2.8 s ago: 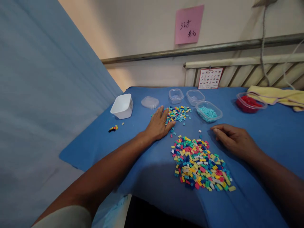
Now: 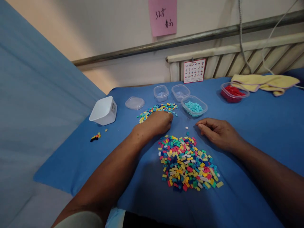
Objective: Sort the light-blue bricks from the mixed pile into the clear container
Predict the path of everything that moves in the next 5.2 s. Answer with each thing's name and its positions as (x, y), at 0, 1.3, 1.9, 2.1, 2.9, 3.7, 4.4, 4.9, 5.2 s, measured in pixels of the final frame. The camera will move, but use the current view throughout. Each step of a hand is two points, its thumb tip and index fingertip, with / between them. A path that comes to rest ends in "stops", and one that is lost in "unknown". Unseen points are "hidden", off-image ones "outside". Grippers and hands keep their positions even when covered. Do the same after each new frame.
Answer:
left hand: (167, 123)/(168, 124) (153, 122)/(156, 122) (160, 122)/(165, 123) (159, 122)/(166, 121) (159, 131)/(160, 128) (152, 130)/(157, 129) (181, 107)/(188, 106) (165, 117)/(168, 117) (158, 120)/(160, 121)
right hand: (198, 126)/(196, 129) (191, 136)/(183, 135) (189, 134)/(183, 135) (190, 134)/(183, 135) (187, 135)/(183, 135) (187, 135)/(183, 135) (189, 129)/(185, 130) stops

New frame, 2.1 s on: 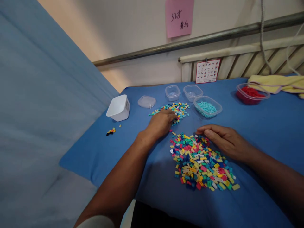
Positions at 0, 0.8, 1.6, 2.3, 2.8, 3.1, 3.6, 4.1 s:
left hand: (171, 120)/(177, 119) (170, 129)/(171, 126) (163, 127)/(168, 127) (195, 106)/(201, 105) (177, 115)/(179, 115) (169, 118)/(171, 118) (176, 117)/(179, 118) (169, 117)/(172, 115)

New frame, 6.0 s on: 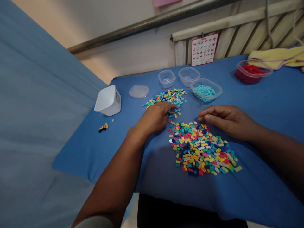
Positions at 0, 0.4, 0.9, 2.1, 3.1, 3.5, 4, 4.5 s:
left hand: (166, 114)/(177, 108) (168, 117)/(181, 111) (169, 117)/(182, 112) (168, 121)/(166, 119) (167, 117)/(168, 117) (170, 118)/(174, 115) (171, 118)/(175, 117) (164, 119)/(170, 119)

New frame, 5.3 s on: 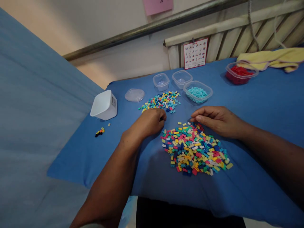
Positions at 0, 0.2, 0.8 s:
left hand: (161, 122)/(165, 122) (170, 114)/(173, 113) (174, 93)/(177, 93)

